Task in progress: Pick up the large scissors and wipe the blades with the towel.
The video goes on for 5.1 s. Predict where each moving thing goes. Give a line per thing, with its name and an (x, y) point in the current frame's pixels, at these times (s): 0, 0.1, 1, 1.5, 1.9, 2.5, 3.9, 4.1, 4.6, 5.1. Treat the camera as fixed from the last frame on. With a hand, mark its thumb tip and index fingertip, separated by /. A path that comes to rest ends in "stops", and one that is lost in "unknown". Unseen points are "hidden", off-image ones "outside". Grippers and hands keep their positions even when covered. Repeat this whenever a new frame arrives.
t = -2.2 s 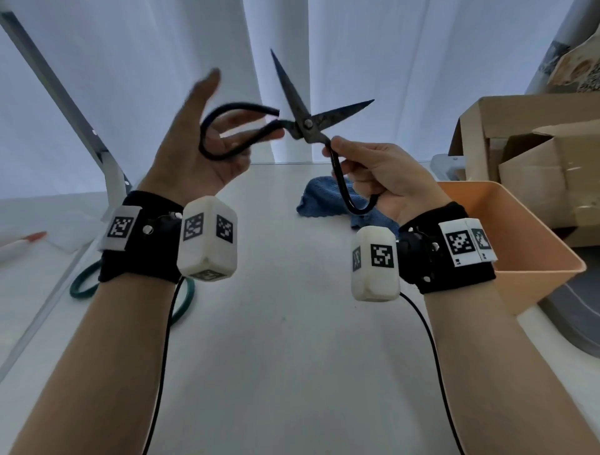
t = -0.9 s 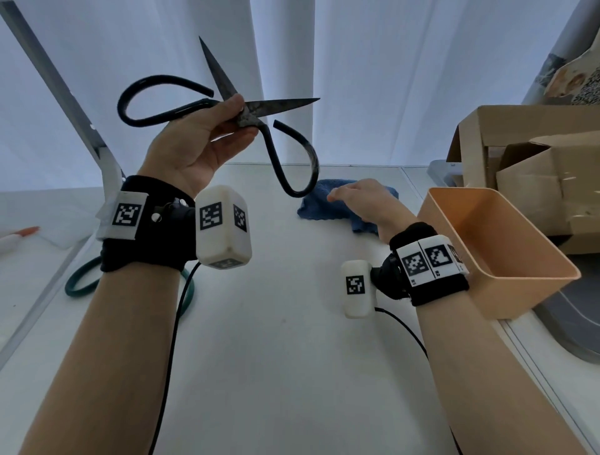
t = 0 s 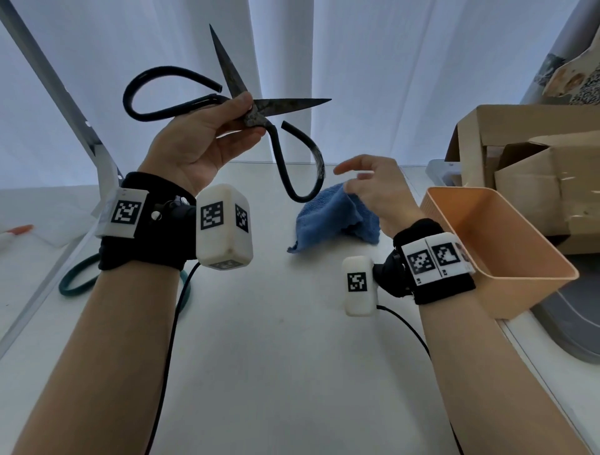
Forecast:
large black-handled scissors: (251, 113) (252, 113) (257, 117) (274, 142) (284, 158) (297, 171) (296, 180) stops
blue towel: (332, 217) (330, 220) (340, 197) (353, 195) (326, 202) (334, 219) stops
left hand: (248, 98)/(247, 107) (248, 98)/(247, 109) (255, 100)/(256, 113) (276, 123)/(281, 139) (292, 142)/(294, 152) (308, 154)/(306, 159) (309, 167)/(301, 175) (309, 165)/(302, 174) (304, 166)/(297, 173) (308, 167)/(297, 175)
right hand: (349, 187)/(335, 171) (341, 206)/(333, 187) (308, 249)/(310, 247) (361, 139)/(357, 140) (332, 140)/(335, 147) (308, 179)/(310, 179) (301, 188)/(312, 188) (301, 189)/(311, 188) (311, 189)/(312, 190) (311, 191)/(308, 191)

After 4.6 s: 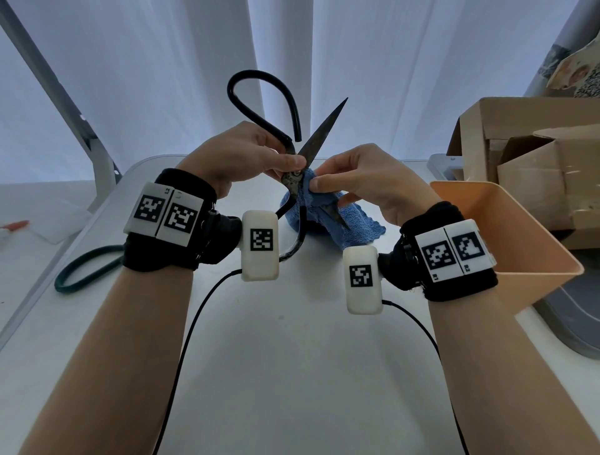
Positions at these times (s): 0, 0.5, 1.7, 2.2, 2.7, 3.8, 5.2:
large black-handled scissors: (294, 174) (296, 174) (305, 155) (320, 134) (321, 142) (317, 137) (297, 138)
blue towel: (332, 216) (335, 216) (337, 205) (341, 197) (339, 201) (331, 202) (321, 195)
left hand: (304, 159)/(297, 167) (308, 161)/(297, 169) (309, 177)/(307, 164) (312, 171)/(314, 154) (312, 175)/(313, 157) (296, 167)/(306, 152) (293, 139)/(290, 145)
right hand: (312, 183)/(313, 184) (311, 186)/(308, 185) (314, 159)/(314, 169) (320, 149)/(325, 153) (319, 151)/(321, 158) (315, 158)/(314, 163) (333, 140)/(321, 157)

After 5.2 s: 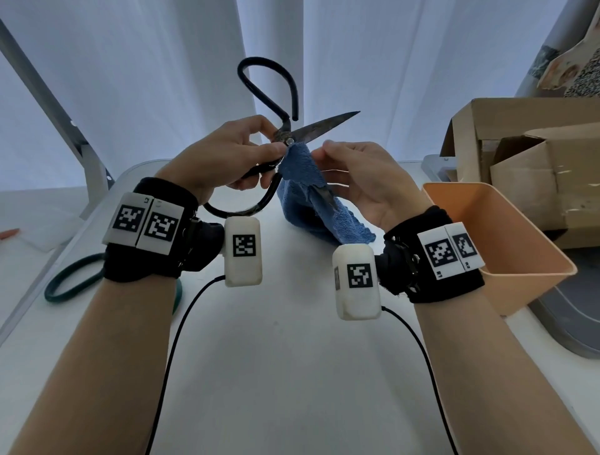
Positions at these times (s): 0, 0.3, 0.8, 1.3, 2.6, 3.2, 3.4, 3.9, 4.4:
large black-handled scissors: (289, 142) (295, 143) (305, 149) stops
blue towel: (314, 199) (317, 202) (323, 207) (325, 203) (322, 205) (318, 203) (320, 205) (319, 205) (324, 206)
left hand: (284, 143)/(282, 149) (291, 146)/(287, 150) (299, 151)/(295, 155) (301, 148)/(297, 154) (299, 146)/(294, 150) stops
right hand: (325, 143)/(313, 161) (309, 154)/(321, 160) (309, 168)/(330, 152) (306, 159)/(328, 146) (309, 166)/(313, 146) (310, 163)/(310, 145) (305, 159)/(310, 148) (305, 161)/(308, 148) (309, 160)/(314, 146)

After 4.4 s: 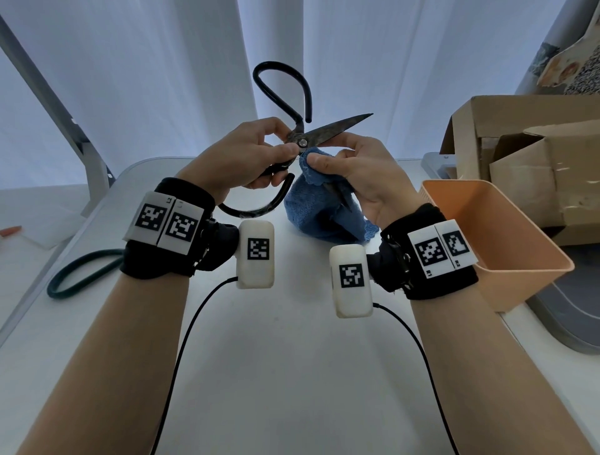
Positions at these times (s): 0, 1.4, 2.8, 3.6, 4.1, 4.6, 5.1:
large black-handled scissors: (302, 143) (300, 145) (294, 140) (290, 141) (282, 132) (273, 127) (272, 127)
blue towel: (323, 204) (313, 203) (319, 201) (312, 203) (314, 199) stops
left hand: (296, 144)/(292, 149) (293, 146)/(289, 149) (288, 142)/(285, 147) (284, 142)/(282, 146) (278, 133)/(277, 138) (269, 129)/(270, 133) (268, 132)/(269, 135)
right hand: (309, 157)/(314, 143) (306, 170)/(307, 151) (323, 152)/(327, 145) (301, 168)/(312, 158) (316, 146)/(309, 147) (335, 165)/(333, 148) (322, 155)/(328, 150)

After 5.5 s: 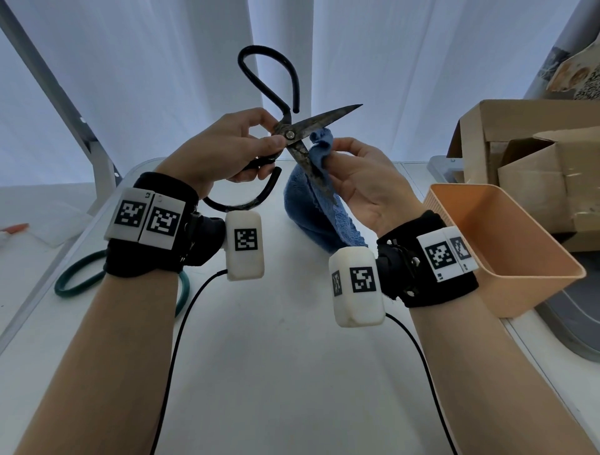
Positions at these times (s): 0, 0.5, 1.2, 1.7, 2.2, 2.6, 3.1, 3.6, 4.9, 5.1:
large black-handled scissors: (290, 134) (295, 140) (281, 130) (271, 122) (276, 129) (289, 133) (300, 141) (306, 143) stops
blue towel: (319, 202) (314, 199) (335, 185) (335, 175) (321, 199) (306, 195) (309, 206) (312, 212) stops
left hand: (284, 137)/(283, 141) (291, 144)/(288, 147) (276, 131)/(275, 135) (266, 125)/(266, 128) (272, 130)/(270, 136) (284, 134)/(282, 140) (293, 143)/(289, 145) (297, 146)/(294, 147) stops
right hand: (318, 153)/(324, 145) (315, 175)/(304, 161) (344, 134)/(333, 139) (354, 124)/(357, 116) (341, 135)/(334, 146) (318, 159)/(306, 145) (306, 166)/(301, 161) (302, 167)/(300, 167) (307, 178)/(294, 170) (297, 166)/(294, 170)

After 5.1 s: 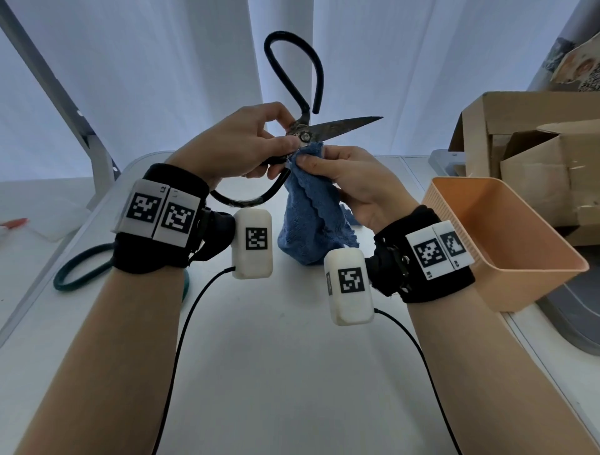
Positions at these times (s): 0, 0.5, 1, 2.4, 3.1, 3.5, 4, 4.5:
large black-handled scissors: (305, 136) (298, 136) (293, 140) (292, 135) (292, 133) (293, 135) stops
left hand: (297, 139)/(294, 140) (292, 136)/(290, 138) (288, 140)/(285, 141) (284, 136)/(283, 136) (286, 134)/(283, 136) (287, 138)/(285, 138) stops
right hand: (297, 159)/(294, 163) (298, 155)/(298, 171) (300, 166)/(291, 168) (299, 168)/(289, 168) (297, 157)/(296, 172) (306, 170)/(300, 167) (303, 178)/(301, 156) (295, 172)/(303, 161)

